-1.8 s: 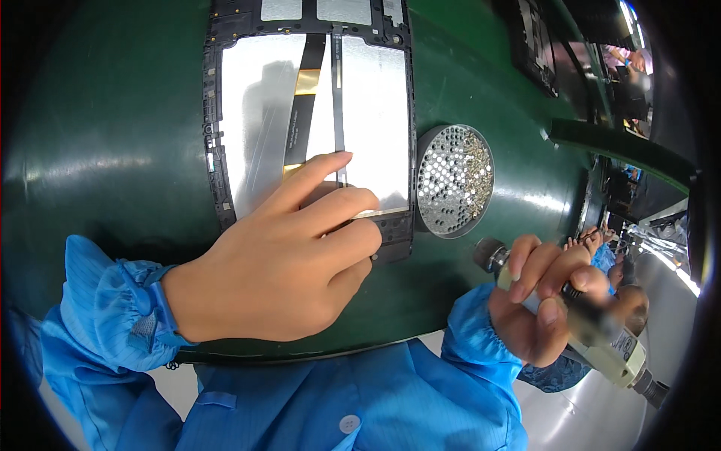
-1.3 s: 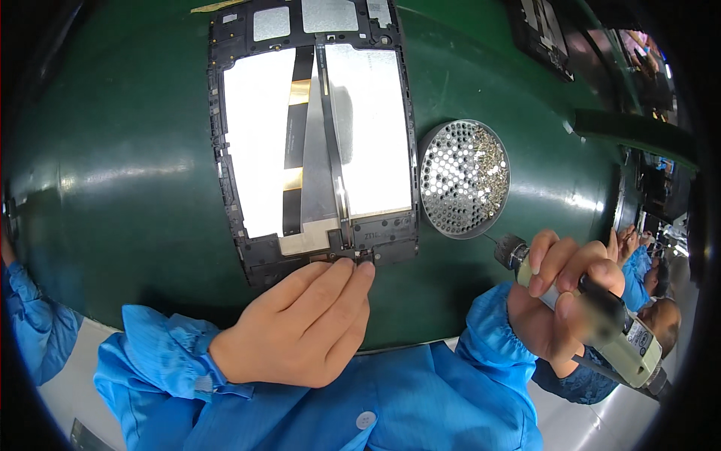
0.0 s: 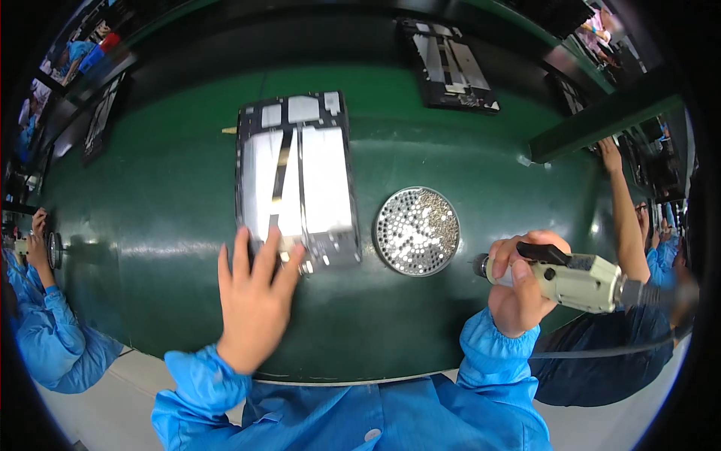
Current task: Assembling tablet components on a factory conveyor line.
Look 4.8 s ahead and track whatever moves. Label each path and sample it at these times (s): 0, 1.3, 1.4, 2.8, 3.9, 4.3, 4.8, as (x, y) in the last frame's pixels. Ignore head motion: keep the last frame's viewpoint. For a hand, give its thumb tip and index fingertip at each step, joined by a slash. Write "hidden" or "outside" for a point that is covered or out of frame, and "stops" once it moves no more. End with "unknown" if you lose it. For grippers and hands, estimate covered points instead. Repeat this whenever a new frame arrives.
pale green electric screwdriver: (569, 280) (535, 238) (533, 237) (551, 237) (502, 264) (501, 265) (500, 295)
black and silver tablet assembly: (296, 180) (265, 61) (265, 61) (265, 61) hidden hidden hidden
black and silver tablet assembly: (448, 64) (422, 51) (419, 51) (314, 221) (338, 213) stops
left hand: (285, 277)/(294, 249) (410, 79)/(418, 62) (404, 79)/(412, 61) (344, 323)/(353, 307) (362, 309)/(378, 295) (362, 308)/(376, 296) (368, 307)/(378, 294)
right hand: (513, 265)/(538, 232) (490, 233)/(506, 206) (491, 231)/(506, 205) (514, 226)/(516, 198) (476, 273)/(489, 232) (472, 272)/(483, 233) (487, 306)/(508, 258)

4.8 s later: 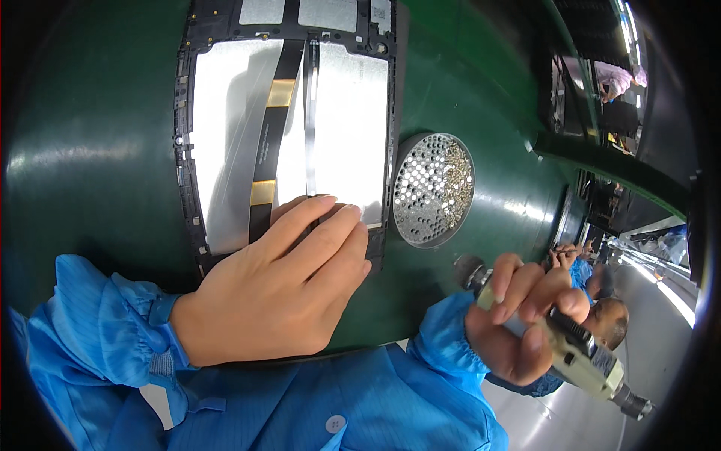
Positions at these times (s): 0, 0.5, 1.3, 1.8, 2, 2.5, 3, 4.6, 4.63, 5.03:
pale green electric screwdriver: (552, 336) (522, 357) (553, 301) (553, 279) (553, 277) (556, 309) (513, 330) (549, 283) (549, 286) (550, 310)
left hand: (336, 279)/(353, 264) (344, 278)/(352, 260) (357, 267)/(369, 251) (347, 265)/(370, 253) (347, 265)/(370, 253) (346, 269)/(362, 255) (366, 268)/(367, 244) (322, 274)/(331, 263) (324, 275)/(326, 264) (302, 310)/(313, 292)
right hand: (532, 341)/(572, 300) (464, 356)/(510, 320) (523, 303)/(556, 265) (515, 270)/(544, 234) (514, 266)/(541, 232) (543, 311)/(579, 275) (480, 354)/(496, 309) (527, 285)/(557, 250) (527, 285)/(556, 250) (523, 307)/(558, 268)

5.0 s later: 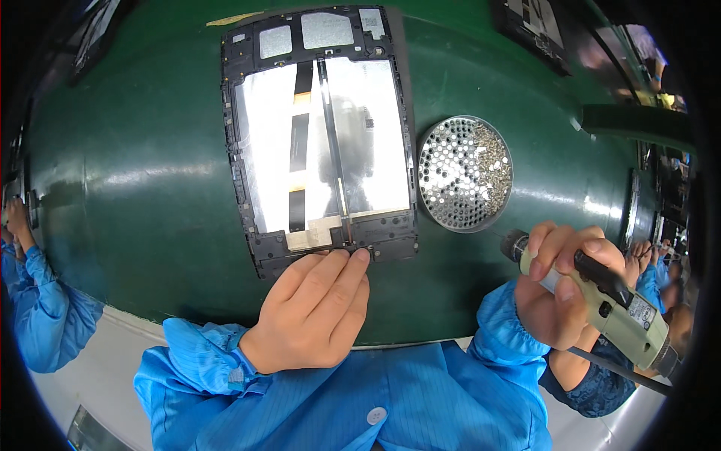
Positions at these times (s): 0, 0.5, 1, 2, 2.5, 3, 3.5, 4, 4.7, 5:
pale green electric screwdriver: (593, 295) (596, 292) (612, 281) (585, 241) (592, 228) (606, 215) (606, 237) (616, 248) (589, 223) (583, 218)
black and silver tablet assembly: (319, 141) (319, 141) (315, 118) outside outside outside outside outside hidden hidden
black and silver tablet assembly: (533, 23) (533, 23) (533, 23) outside (373, 87) (320, 139) (331, 123) (332, 117) stops
left hand: (348, 296)/(357, 278) (368, 283)/(366, 273) (294, 250)/(303, 217) outside (306, 175)/(321, 127) (357, 258)/(371, 222) (358, 250)/(374, 237) (357, 251)/(387, 234) (360, 246)/(396, 229) (384, 240)/(381, 217)
right hand: (562, 292)/(599, 244) (565, 286)/(599, 234) (567, 257)/(596, 226) (539, 213)/(568, 193) (557, 208)/(579, 186) (560, 195)/(586, 171) (569, 212)/(590, 182) (593, 228)/(608, 186) (555, 219)/(581, 180) (551, 216)/(579, 174)

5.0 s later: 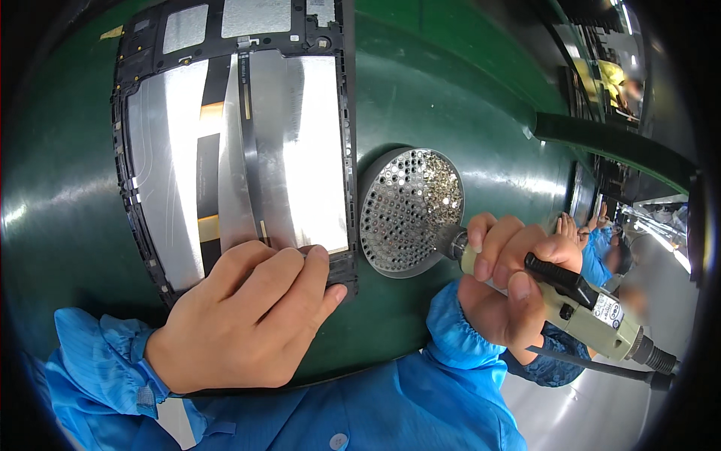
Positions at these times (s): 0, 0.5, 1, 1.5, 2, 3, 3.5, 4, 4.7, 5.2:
pale green electric screwdriver: (554, 297) (543, 376) (496, 406) (490, 409) (566, 325) (566, 281) (572, 309) (476, 425) (433, 434) (480, 430)
left hand: (318, 303)/(311, 280) (304, 308)/(331, 278) (314, 303)/(328, 274) (321, 305)/(329, 276) (324, 336)/(348, 312) (328, 328)/(352, 312) (323, 335)/(343, 314) (297, 324)/(297, 289) (304, 314)/(302, 289) (312, 330)/(322, 304)
right hand: (518, 290)/(557, 244) (523, 390)/(582, 351) (449, 411)/(505, 383) (430, 406)/(483, 374) (538, 318)/(586, 269) (524, 262)/(563, 215) (539, 292)/(585, 243) (476, 432)/(469, 409) (387, 445)/(426, 409) (443, 448)/(485, 419)

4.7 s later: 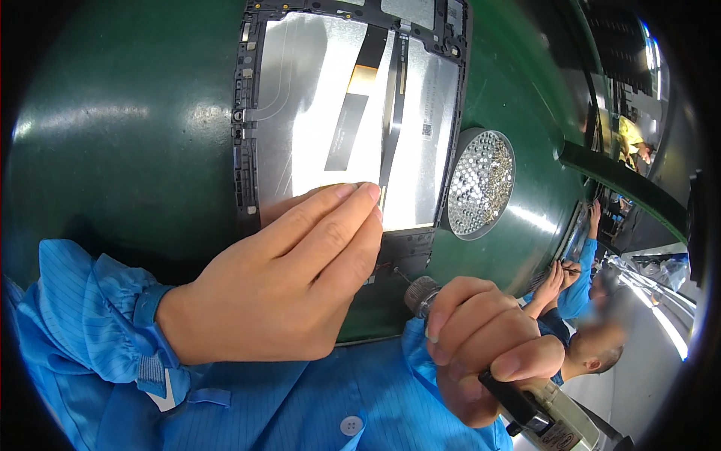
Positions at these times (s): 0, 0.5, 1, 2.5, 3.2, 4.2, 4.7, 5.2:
pale green electric screwdriver: (513, 389) (549, 383) (572, 324) (569, 320) (566, 316) (565, 290) (554, 272) (576, 271)
black and silver tablet assembly: (351, 118) (351, 118) (351, 118) (351, 118) (351, 118) (329, 108) (327, 94) outside
left hand: (343, 268)/(353, 239) (352, 287)/(371, 259) (347, 275)/(377, 259) (355, 292)/(359, 286) (372, 291)/(369, 293) (286, 277)/(299, 255) (268, 266)/(287, 235) outside
right hand: (454, 412)/(508, 361) (510, 410)/(556, 370) (552, 313)/(585, 292) (539, 296)/(573, 281) (542, 301)/(574, 275) (532, 260)/(560, 244) (521, 239)/(546, 234) (557, 272)/(568, 214)

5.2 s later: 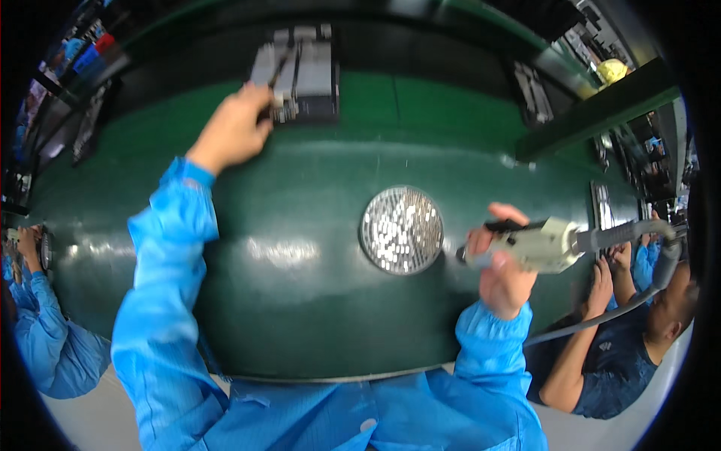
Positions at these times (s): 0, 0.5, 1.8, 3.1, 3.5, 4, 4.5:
pale green electric screwdriver: (530, 246) (515, 244) (468, 220) (501, 233) (512, 226) (523, 233) (551, 240)
black and silver tablet assembly: (293, 77) (289, 93) hidden (238, 88) stops
left hand: (264, 125)/(270, 105) (253, 101)/(260, 78) (258, 118)/(262, 136) (418, 244)/(427, 221) (437, 240)/(438, 227) (441, 240)/(437, 232) (434, 234)/(462, 195)
right hand: (495, 258)/(496, 204) (485, 245)/(510, 195) (446, 226)/(467, 185) (485, 230)/(511, 193) (501, 226)/(526, 191) (512, 236)/(535, 200) (535, 241)/(558, 211)

